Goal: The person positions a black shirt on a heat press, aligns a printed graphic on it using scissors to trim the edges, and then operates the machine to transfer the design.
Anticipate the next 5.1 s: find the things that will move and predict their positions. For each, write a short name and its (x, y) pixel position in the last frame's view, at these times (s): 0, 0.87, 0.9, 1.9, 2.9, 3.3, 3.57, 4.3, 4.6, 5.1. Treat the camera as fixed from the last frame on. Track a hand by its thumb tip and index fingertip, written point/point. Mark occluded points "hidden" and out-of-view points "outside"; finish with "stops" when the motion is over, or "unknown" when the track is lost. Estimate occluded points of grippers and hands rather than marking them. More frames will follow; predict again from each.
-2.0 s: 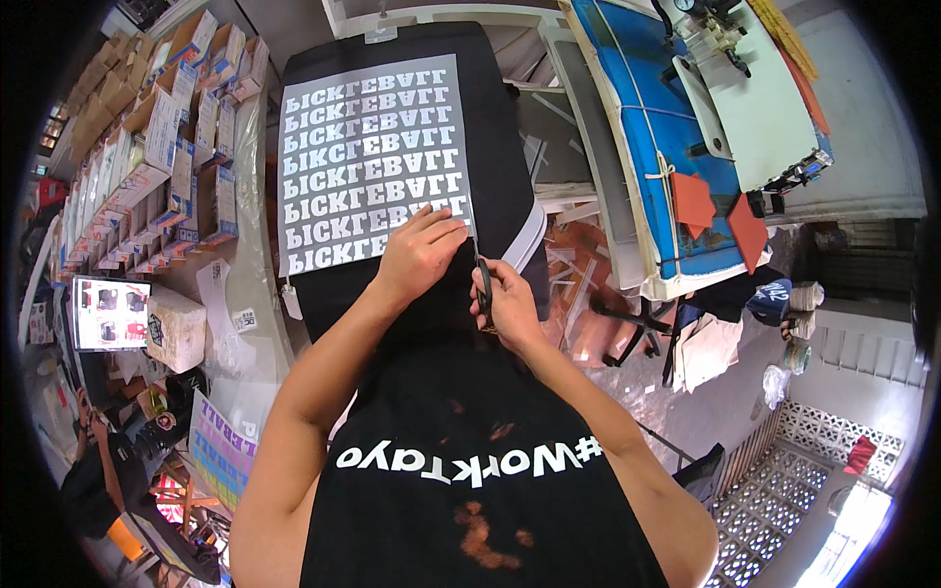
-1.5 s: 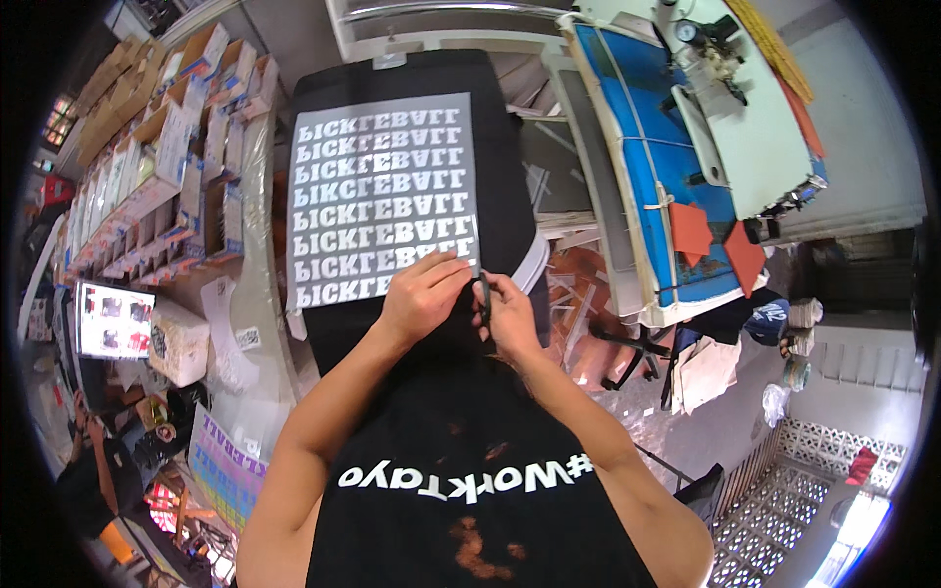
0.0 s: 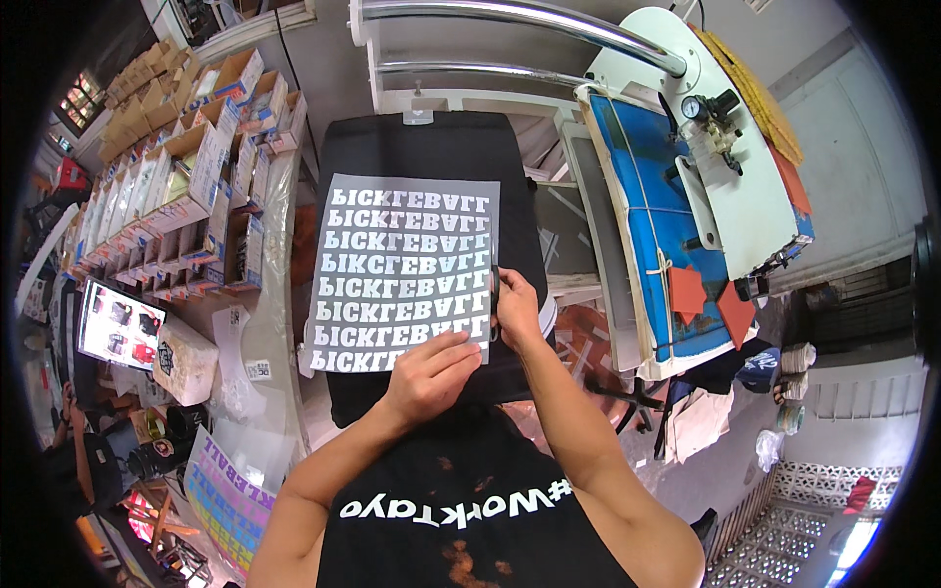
PICKLEBALL printed transfer sheet: (404, 270) (384, 264) (384, 264) (389, 250) (391, 269) (389, 277) (387, 282) (386, 246) (393, 233) (396, 235)
black-handled scissors: (494, 279) (540, 281) (567, 276) (485, 365) (486, 325) (485, 302) (485, 287) (537, 297) (495, 372) (487, 364)
left hand: (469, 363)/(475, 360) (409, 281)/(380, 255) (404, 278)/(378, 253) (464, 319)/(467, 296) (468, 330)/(473, 324) (465, 344)/(471, 339) (465, 354)/(471, 347) (415, 305)/(384, 279) (405, 292)/(401, 268) (466, 317)/(468, 301)
right hand: (493, 274)/(484, 270) (549, 291)/(553, 273) (560, 295)/(565, 276) (480, 376)/(479, 360) (488, 327)/(476, 323) (484, 300)/(478, 294) (482, 283)/(475, 282) (536, 309)/(530, 301) (502, 391)/(493, 378) (485, 374)/(481, 359)

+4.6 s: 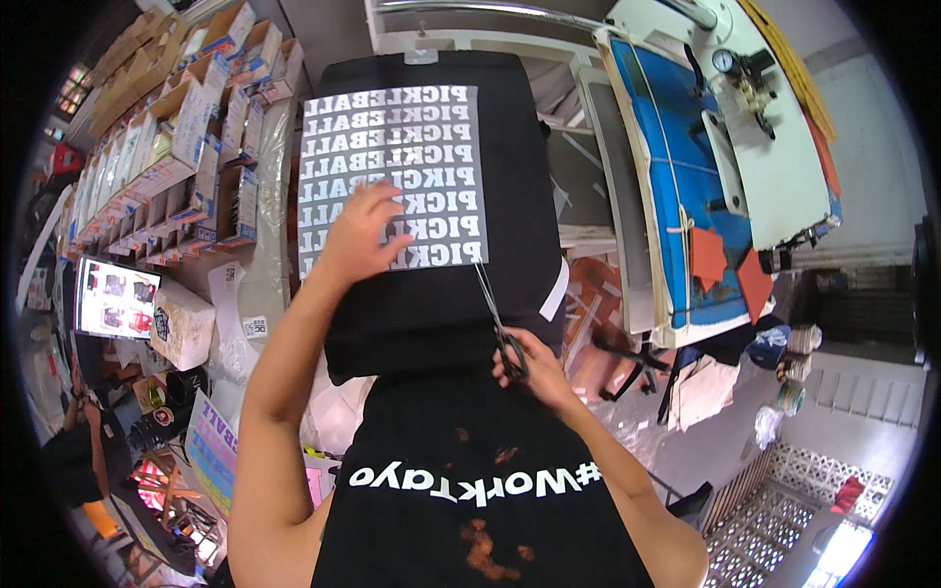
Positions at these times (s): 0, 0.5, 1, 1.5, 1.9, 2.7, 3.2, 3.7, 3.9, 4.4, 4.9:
PICKLEBALL printed transfer sheet: (391, 176) (394, 178) (393, 184) (396, 203) (396, 211) (390, 222) (385, 224) (434, 198) (450, 181) (443, 190) (437, 188)
black-handled scissors: (500, 328) (491, 319) (490, 312) (491, 284) (490, 269) (491, 230) (491, 212) (571, 200) (684, 201) (842, 174) (829, 147)
left hand: (404, 240)/(400, 214) (470, 268)/(472, 250) (470, 268)/(477, 261) (470, 284)/(478, 276) (466, 294)/(475, 287) (460, 311)/(467, 305) (459, 320)/(465, 313) (399, 262)/(398, 252) (309, 237)/(317, 223) (358, 249)/(355, 244) (352, 278)/(341, 260)
right hand: (506, 349)/(497, 334) (488, 330)/(485, 313) (486, 320)/(483, 307) (487, 288)/(480, 282) (487, 276)/(480, 263) (490, 229)/(480, 225) (488, 210)/(480, 211) (567, 218)/(571, 199) (671, 222)/(685, 200) (849, 180)/(850, 173) (527, 257)/(534, 234)

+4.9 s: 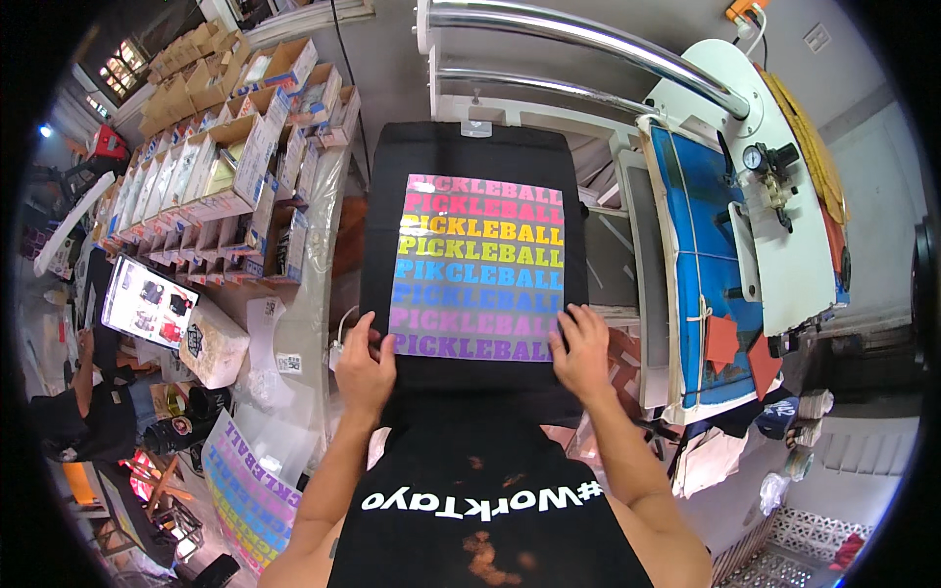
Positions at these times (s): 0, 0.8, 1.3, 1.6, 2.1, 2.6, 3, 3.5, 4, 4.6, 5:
left hand: (393, 339)/(384, 321) (402, 340)/(402, 320) (400, 339)/(401, 321) (403, 340)/(404, 321) (401, 340)/(402, 319) (401, 341)/(401, 321) (404, 340)/(404, 320) (401, 341)/(402, 321) (370, 259)/(363, 256) (313, 193)/(322, 187) (297, 191)/(306, 185)
right hand: (555, 333)/(563, 312) (539, 336)/(548, 308) (538, 337)/(547, 309) (539, 338)/(548, 310) (536, 336)/(546, 308) (537, 337)/(546, 309) (539, 338)/(549, 311) (537, 337)/(547, 310) (590, 258)/(588, 262) (615, 201)/(606, 195) (615, 194)/(608, 186)

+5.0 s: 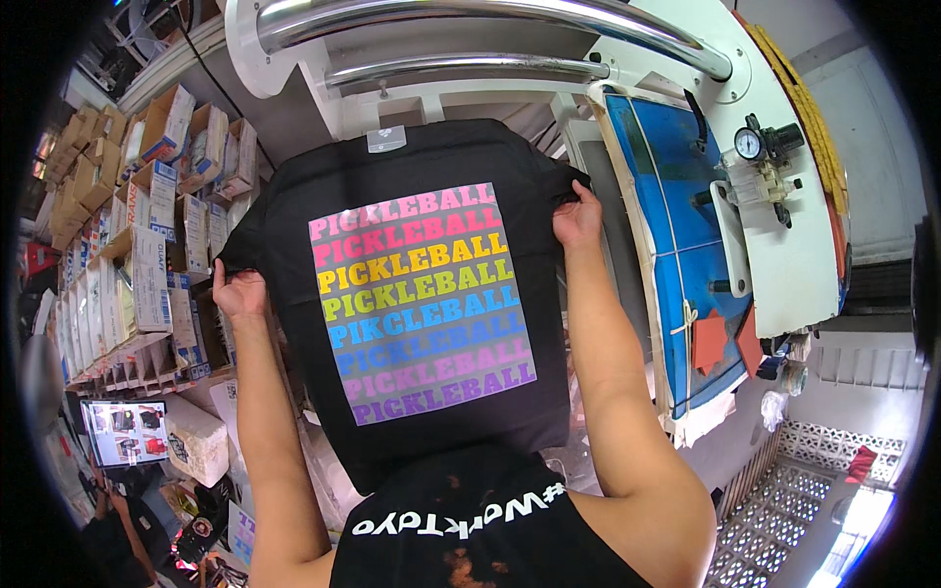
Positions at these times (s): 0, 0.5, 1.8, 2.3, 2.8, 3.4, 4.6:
black T-shirt: (421, 298) (425, 300) (424, 304) (425, 300) (421, 301) (424, 299) (431, 321)
left hand: (218, 259)/(225, 249) (220, 254)/(231, 239) (313, 313)/(307, 305) (248, 240)/(264, 229) (228, 248)/(248, 235) (228, 249)/(244, 239) (283, 400)/(282, 394)
right hand: (574, 178)/(565, 169) (579, 183)/(565, 174) (543, 269)/(551, 266) (574, 177)/(560, 172) (572, 177)/(567, 170) (575, 177)/(563, 174) (588, 332)/(583, 320)

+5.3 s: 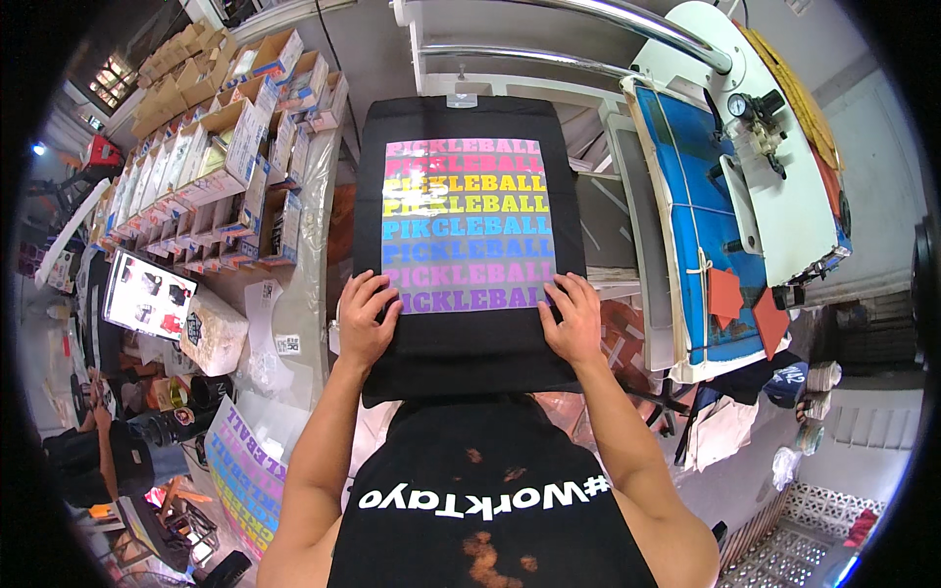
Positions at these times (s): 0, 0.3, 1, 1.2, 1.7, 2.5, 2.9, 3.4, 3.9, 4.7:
PICKLEBALL printed transfer sheet: (466, 220) (466, 220) (466, 218) (466, 218) (466, 218) (470, 218) (472, 221) (424, 234) hidden hidden
blue and white heat press head: (738, 213) (738, 213) (738, 213) (738, 213) (738, 213) (739, 213) (725, 210) (593, 216) (468, 216) (493, 221)
left hand: (396, 303)/(393, 292) (398, 305)/(394, 293) (345, 291)/(350, 294) (329, 296)/(333, 295) (319, 300)/(317, 295) (394, 312)/(393, 300) (396, 312)/(394, 300) (345, 311)/(343, 306) (325, 378)/(324, 373) (438, 494)/(432, 490)
right hand: (544, 304)/(550, 287) (544, 304)/(551, 287) (597, 280)/(588, 281) (617, 287)/(613, 282) (614, 291)/(612, 283) (782, 276)/(780, 291) (765, 277)/(765, 289) (613, 306)/(729, 262) (491, 303)/(570, 239) (480, 313)/(487, 263)

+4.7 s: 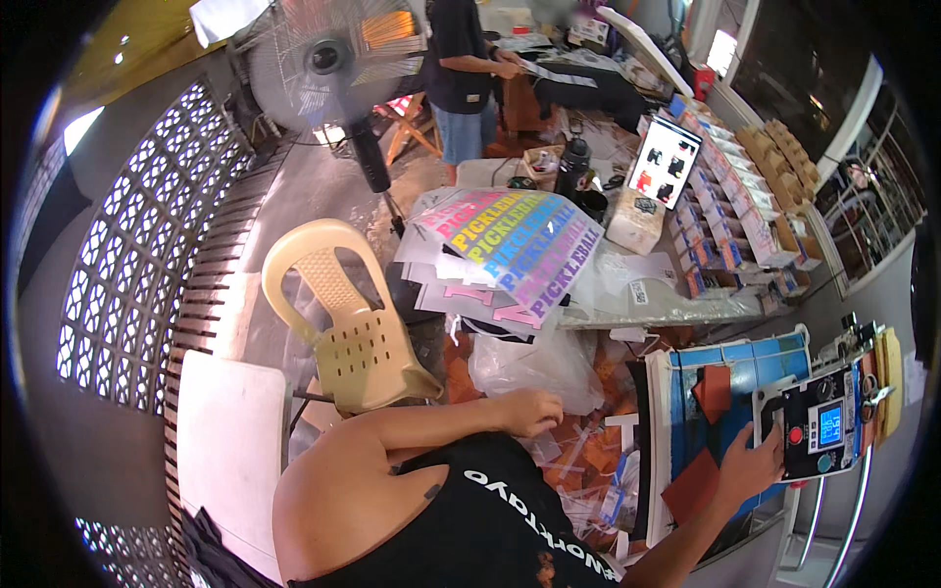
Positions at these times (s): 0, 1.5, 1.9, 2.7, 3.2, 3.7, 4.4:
blue and white heat press head: (765, 426) (770, 410) (772, 406) (777, 408) (780, 397) (779, 400) (777, 417)
left hand: (549, 426)/(551, 420) (527, 434)/(520, 436) (544, 457)/(533, 449) (549, 441)/(541, 433) (559, 443)/(548, 442) (555, 446)/(544, 446) (559, 412)/(550, 412)
right hand: (758, 424)/(780, 419) (766, 414)/(774, 425) (757, 403)/(763, 416) (756, 405)/(763, 417) (759, 416)/(767, 424) (757, 426)/(767, 431) (748, 404)/(754, 414)

